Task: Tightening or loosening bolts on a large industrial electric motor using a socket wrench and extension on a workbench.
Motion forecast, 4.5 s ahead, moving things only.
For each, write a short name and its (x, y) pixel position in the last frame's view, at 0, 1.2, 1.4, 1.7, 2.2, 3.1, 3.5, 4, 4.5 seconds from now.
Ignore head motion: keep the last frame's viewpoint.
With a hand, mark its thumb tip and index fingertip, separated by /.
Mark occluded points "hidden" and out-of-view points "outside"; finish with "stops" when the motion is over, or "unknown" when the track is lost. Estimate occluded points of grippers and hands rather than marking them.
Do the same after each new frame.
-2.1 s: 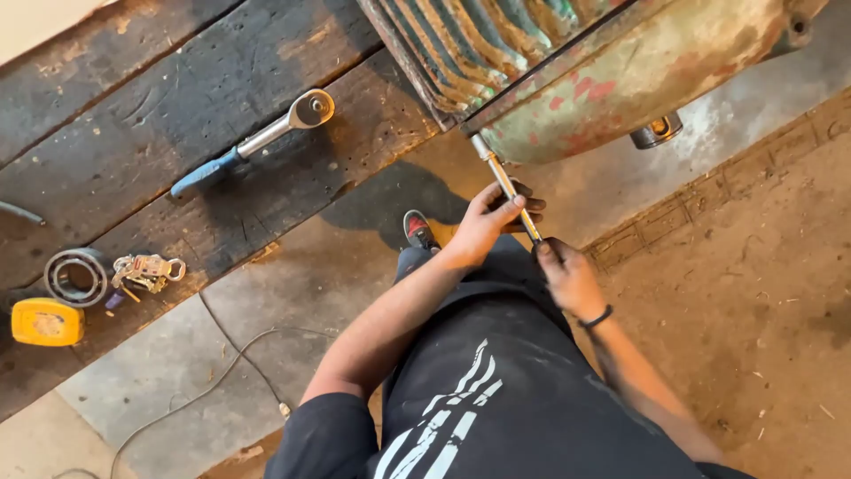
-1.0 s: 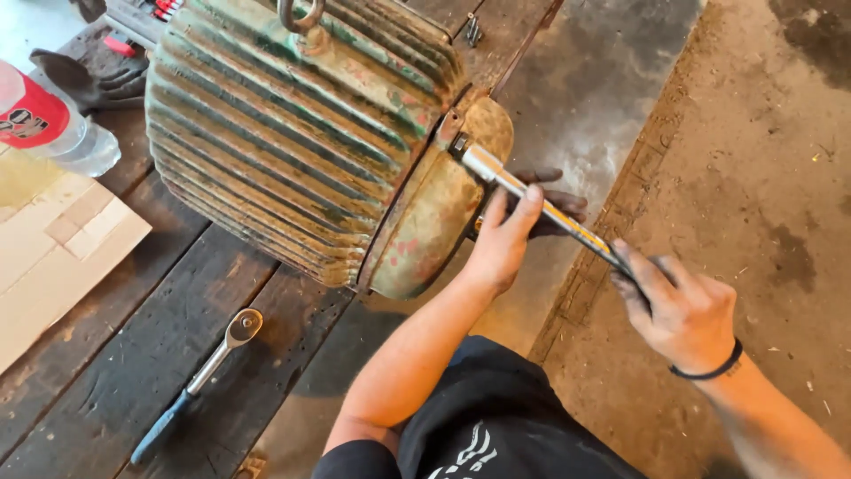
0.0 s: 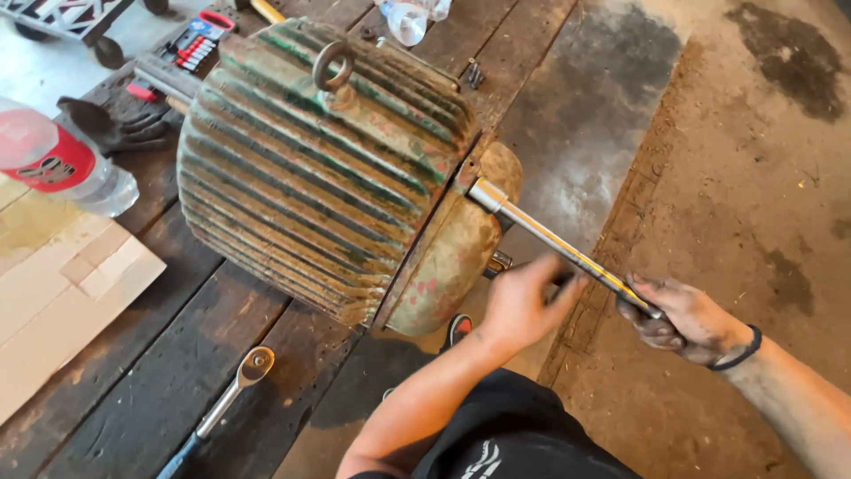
chrome socket extension bar with socket: (564, 249) (546, 247) (548, 248) (547, 252) (544, 268) (522, 169) (524, 103) (524, 107) (537, 160)
left hand: (585, 286)/(563, 287) (599, 278)/(594, 290) (609, 246)/(605, 269) (589, 231)/(579, 248) (576, 275)/(583, 264) (497, 276)/(434, 253) (502, 256)/(441, 253) (490, 262)/(448, 262) (558, 246)/(560, 245)
right hand: (636, 286)/(634, 315) (629, 314)/(639, 328) (634, 304)/(638, 331) (614, 307)/(640, 309) (621, 336)/(626, 338) (549, 203)/(553, 229) (532, 156)/(535, 181) (524, 165)/(536, 188) (583, 203)/(552, 188)

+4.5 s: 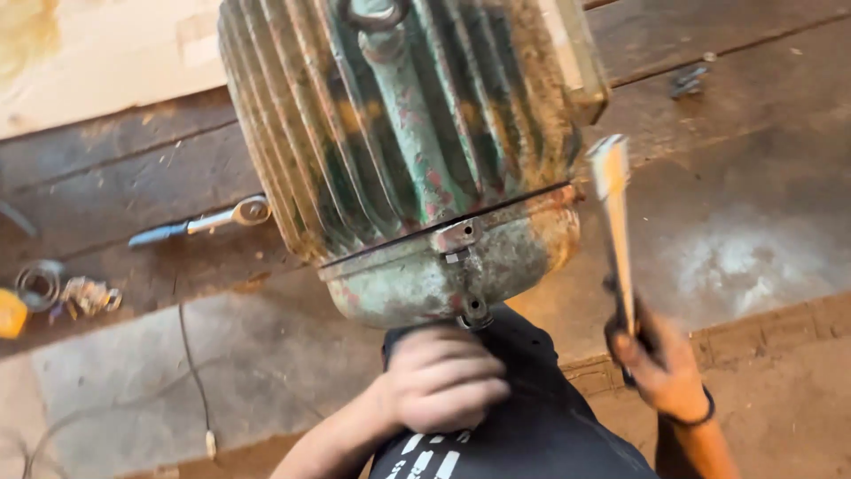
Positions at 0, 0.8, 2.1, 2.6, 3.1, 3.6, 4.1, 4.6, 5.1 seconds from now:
chrome socket extension bar with socket: (618, 246) (535, 350) (522, 368) (516, 358) (520, 370) (517, 360) (505, 363) (503, 374) (499, 373)
short dark steel bolt: hidden (479, 249) hidden hidden hidden hidden (457, 241) stops
left hand: (477, 381)/(491, 377) (512, 354)/(548, 370) (515, 343)/(544, 361) (507, 367)/(544, 353) (506, 379)/(547, 345) (498, 376)/(537, 335) (482, 384)/(523, 352) (477, 379)/(516, 340) (468, 378)/(518, 343)
right hand: (613, 337)/(608, 287) (558, 437)/(564, 392) outside/(570, 472) (553, 478)/(571, 475) (547, 471)/outside (548, 464)/outside outside outside outside/(541, 468)

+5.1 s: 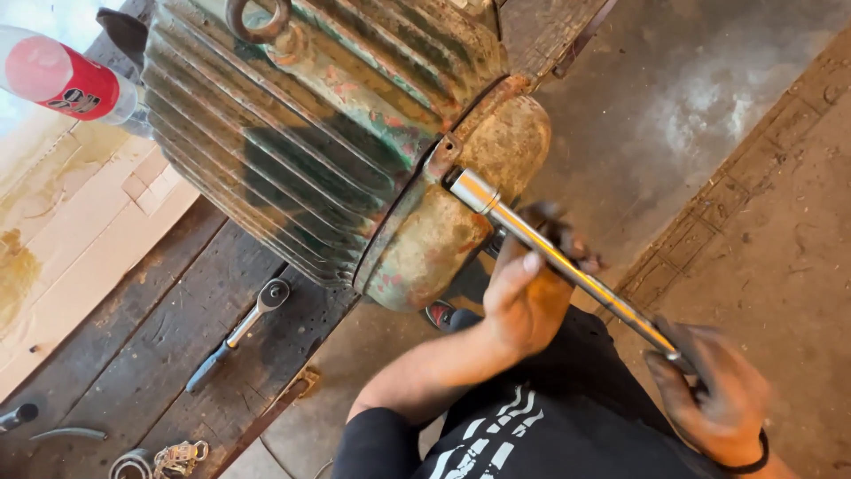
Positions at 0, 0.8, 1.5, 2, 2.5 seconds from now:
chrome socket extension bar with socket: (565, 266) (581, 273) (578, 280) (578, 282) (574, 292)
left hand: (540, 267)/(562, 217) (545, 233)/(592, 231) (552, 266)/(565, 227) (557, 265)/(569, 228) (547, 257)/(579, 223)
right hand: (660, 362)/(658, 331) (683, 383)/(633, 360) (670, 370)/(659, 334) (681, 391)/(658, 323) (715, 386)/(627, 343)

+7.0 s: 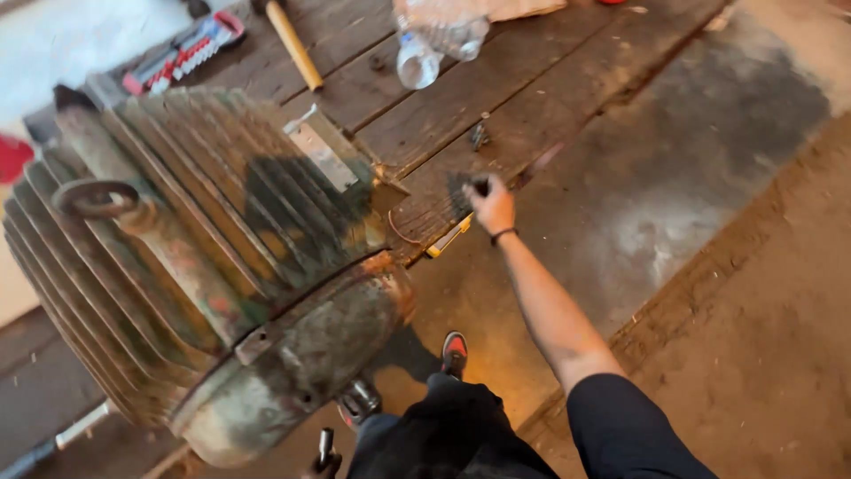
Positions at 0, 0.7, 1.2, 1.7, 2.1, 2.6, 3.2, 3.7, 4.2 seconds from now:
chrome socket extension bar with socket: (324, 450) (311, 406) (294, 439) (298, 425) (288, 426) (300, 449) (293, 455) (307, 450) (307, 448)
left hand: (346, 447)/(336, 444) (323, 410)/(325, 411) (277, 428)/(293, 399) (280, 429)/(295, 404) (284, 426)/(294, 404) (299, 414)/(302, 399) (285, 422)/(294, 428) (295, 422)/(307, 424) (302, 427)/(313, 411)
right hand: (465, 186)/(475, 180) (433, 416)/(442, 403) outside/(311, 469) (325, 470)/(327, 467) (310, 465)/(310, 475) outside outside outside outside

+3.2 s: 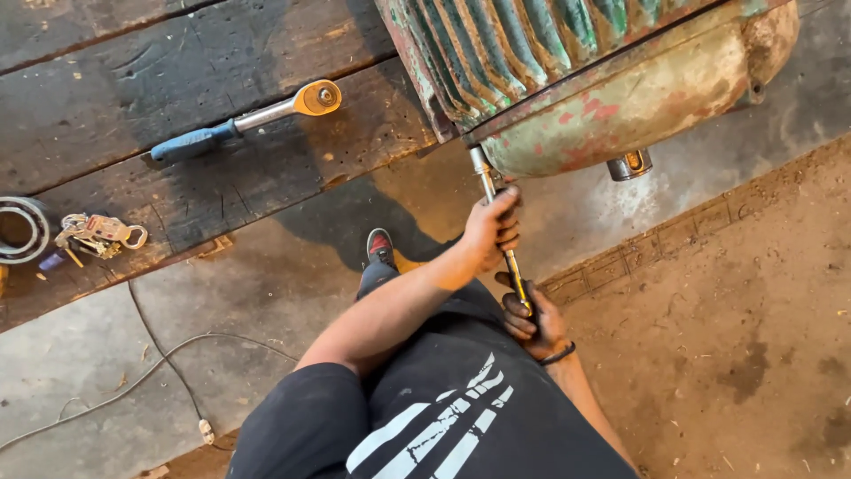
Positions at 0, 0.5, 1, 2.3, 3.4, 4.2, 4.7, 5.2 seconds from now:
left hand: (516, 190)/(515, 200) (520, 193)/(523, 199) (533, 197)/(528, 188) (518, 194)/(509, 179) (524, 204)/(517, 195) stops
right hand: (531, 279)/(515, 285) (542, 279)/(503, 274) (526, 294)/(524, 271) (514, 292)/(535, 280) (521, 300)/(532, 276) (516, 293)/(540, 288) (518, 296)/(542, 289) (527, 297)/(541, 279)

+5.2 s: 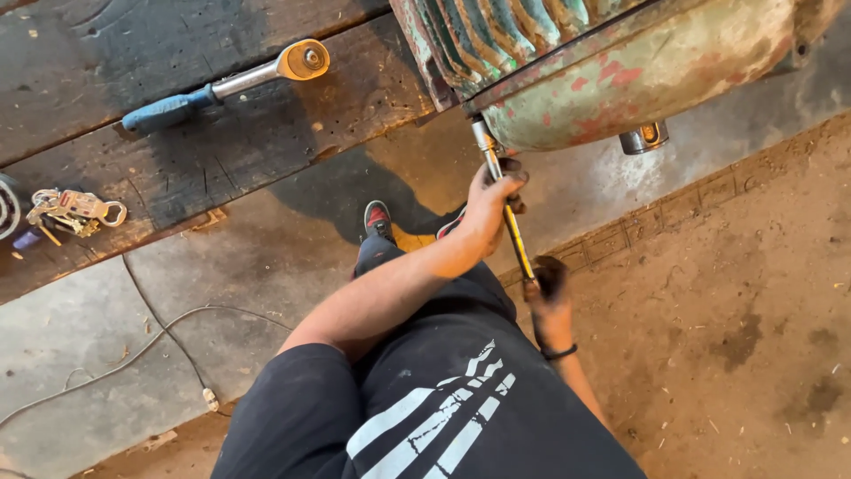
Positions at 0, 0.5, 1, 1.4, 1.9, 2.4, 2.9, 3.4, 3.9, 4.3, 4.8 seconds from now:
left hand: (526, 175)/(516, 165) (517, 165)/(514, 164) (506, 160)/(514, 164) (512, 161)/(516, 160) (514, 160)/(513, 154) (516, 166)/(516, 153) (501, 151)/(511, 147) (480, 142)/(493, 141) (475, 138)/(484, 137) (483, 134)/(498, 144) (477, 133)/(501, 150)
right hand: (526, 277)/(541, 259) (551, 270)/(504, 274) (532, 274)/(505, 290) (545, 272)/(500, 290) (537, 276)/(510, 293) (530, 273)/(514, 289) (529, 277)/(531, 277) (535, 274)/(523, 274) (539, 273)/(523, 275) (523, 271)/(507, 274) (510, 261)/(510, 268)

